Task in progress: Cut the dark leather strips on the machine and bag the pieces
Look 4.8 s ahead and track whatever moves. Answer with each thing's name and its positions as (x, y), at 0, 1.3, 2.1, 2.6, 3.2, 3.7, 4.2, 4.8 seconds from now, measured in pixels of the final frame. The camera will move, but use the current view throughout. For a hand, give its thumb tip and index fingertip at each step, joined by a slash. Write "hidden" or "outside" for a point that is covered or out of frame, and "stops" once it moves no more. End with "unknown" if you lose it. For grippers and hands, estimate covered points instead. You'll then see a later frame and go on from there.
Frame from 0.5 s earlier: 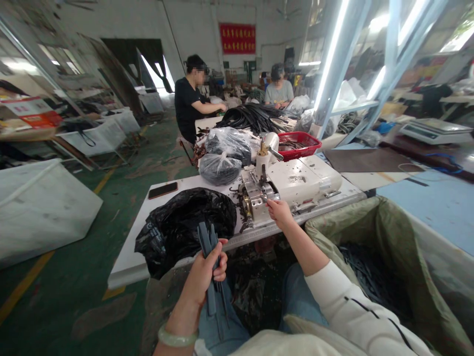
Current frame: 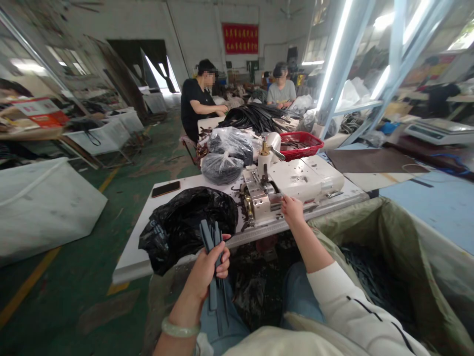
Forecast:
bundle of dark leather strips: (213, 245) (232, 250) (226, 248) (219, 245) (231, 244) (245, 252) (229, 245) (224, 244)
dark leather strip: hidden (259, 248) (266, 235) (265, 195) hidden hidden hidden hidden
dark leather strip: hidden hidden hidden hidden hidden hidden (259, 235) (253, 254)
left hand: (227, 242)/(229, 237) (253, 254)/(248, 252) (244, 245)/(240, 245) (232, 239)/(234, 236) (242, 242)/(249, 241) (259, 254)/(262, 259) (244, 244)/(243, 243) (241, 240)/(241, 246)

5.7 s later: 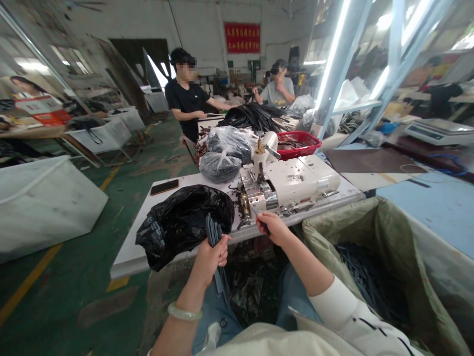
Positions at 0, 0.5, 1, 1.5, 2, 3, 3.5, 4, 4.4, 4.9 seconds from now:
bundle of dark leather strips: (214, 237) (212, 236) (235, 235) (236, 248) (224, 239) (222, 241) (214, 243) (211, 241) (228, 238) (219, 248)
dark leather strip: (260, 220) (264, 194) hidden hidden hidden hidden hidden hidden hidden hidden
dark leather strip: hidden hidden hidden hidden (242, 241) (242, 252) (265, 199) (286, 193) hidden hidden
left hand: (230, 235)/(230, 240) (227, 236)/(227, 241) (249, 241)/(250, 247) (252, 253)/(243, 255) (236, 235)/(232, 243) (238, 236)/(233, 243) (227, 237)/(223, 245) (225, 236)/(221, 244) (244, 238)/(233, 243) (231, 246)/(232, 255)
right hand: (256, 215)/(260, 220) (263, 192)/(266, 194) (320, 215)/(319, 218) (241, 234)/(242, 234) (248, 239)/(252, 239) (241, 248)/(241, 261) (264, 196)/(268, 205) (285, 190)/(282, 196) (309, 230)/(308, 228) (261, 247)/(248, 241)

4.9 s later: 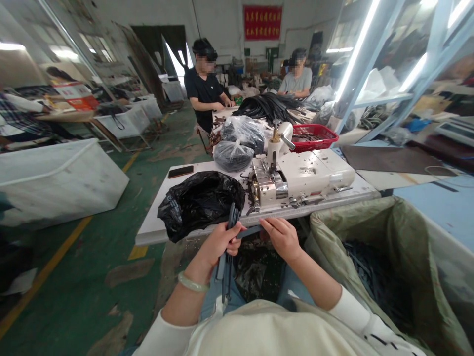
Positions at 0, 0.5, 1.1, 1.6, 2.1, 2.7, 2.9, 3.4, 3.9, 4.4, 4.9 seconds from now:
bundle of dark leather strips: (232, 223) (239, 223) (233, 222) (234, 222) (258, 227) (237, 223) (236, 222) (237, 219) (225, 219) (229, 219) (254, 231)
dark leather strip: (250, 230) (260, 220) (272, 182) (314, 188) hidden hidden hidden hidden hidden hidden hidden
dark leather strip: hidden hidden hidden hidden hidden (259, 217) (258, 220) (253, 220) (274, 185) (328, 198) hidden
left hand: (243, 222)/(243, 231) (254, 226)/(250, 227) (243, 220)/(243, 229) (246, 220)/(245, 229) (269, 231)/(265, 227) (247, 219)/(248, 230) (249, 220)/(245, 228) (251, 217)/(245, 223) (236, 215)/(234, 224) (240, 215)/(239, 224) (270, 234)/(262, 237)
right hand: (270, 228)/(258, 221) (261, 228)/(256, 219) (271, 180)/(273, 186) (318, 188)/(315, 195) (271, 213)/(265, 212) (274, 208)/(273, 208) (275, 222)/(274, 220) (259, 223)/(255, 220) (274, 182)/(275, 184) (332, 193)/(333, 198) (259, 216)/(255, 217)

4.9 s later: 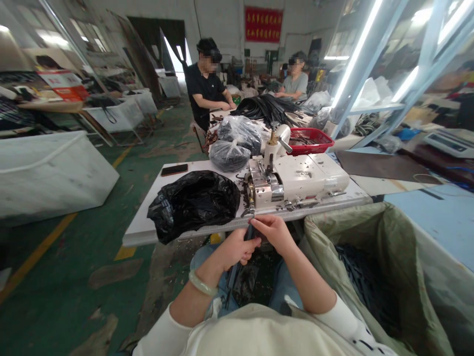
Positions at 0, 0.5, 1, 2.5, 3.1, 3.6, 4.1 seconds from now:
bundle of dark leather strips: (248, 234) (244, 232) (237, 225) (229, 224) (230, 221) (248, 233) (241, 225)
dark leather strip: hidden hidden (257, 218) (269, 187) hidden hidden hidden
left hand: (265, 238)/(256, 241) (259, 237)/(252, 241) (246, 223)/(249, 237) (242, 222)/(241, 230) (240, 218)/(242, 227) (266, 233)/(257, 237) (250, 224)/(250, 235)
right hand: (253, 219)/(249, 221) (251, 222)/(248, 218) (270, 208)/(271, 208) (269, 184)/(270, 187) (338, 211)/(345, 215) (251, 216)/(248, 225) (272, 207)/(267, 210)

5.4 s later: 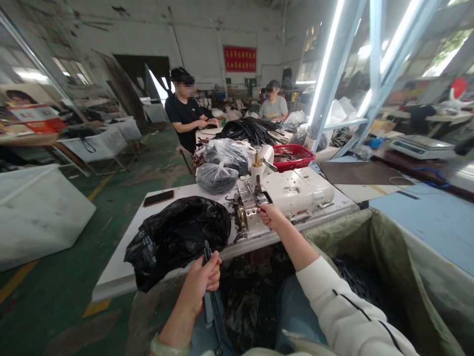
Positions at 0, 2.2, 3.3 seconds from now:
bundle of dark leather strips: (207, 259) (219, 261) (220, 261)
left hand: (220, 251)/(217, 262) (216, 245)/(220, 255) (237, 260)/(232, 266)
right hand: (260, 205)/(261, 209) (232, 271)/(228, 273) (251, 274)/(251, 279)

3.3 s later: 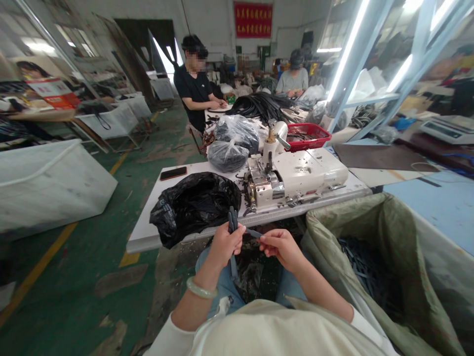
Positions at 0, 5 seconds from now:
right hand: (259, 239)/(259, 244) (250, 217)/(244, 220)

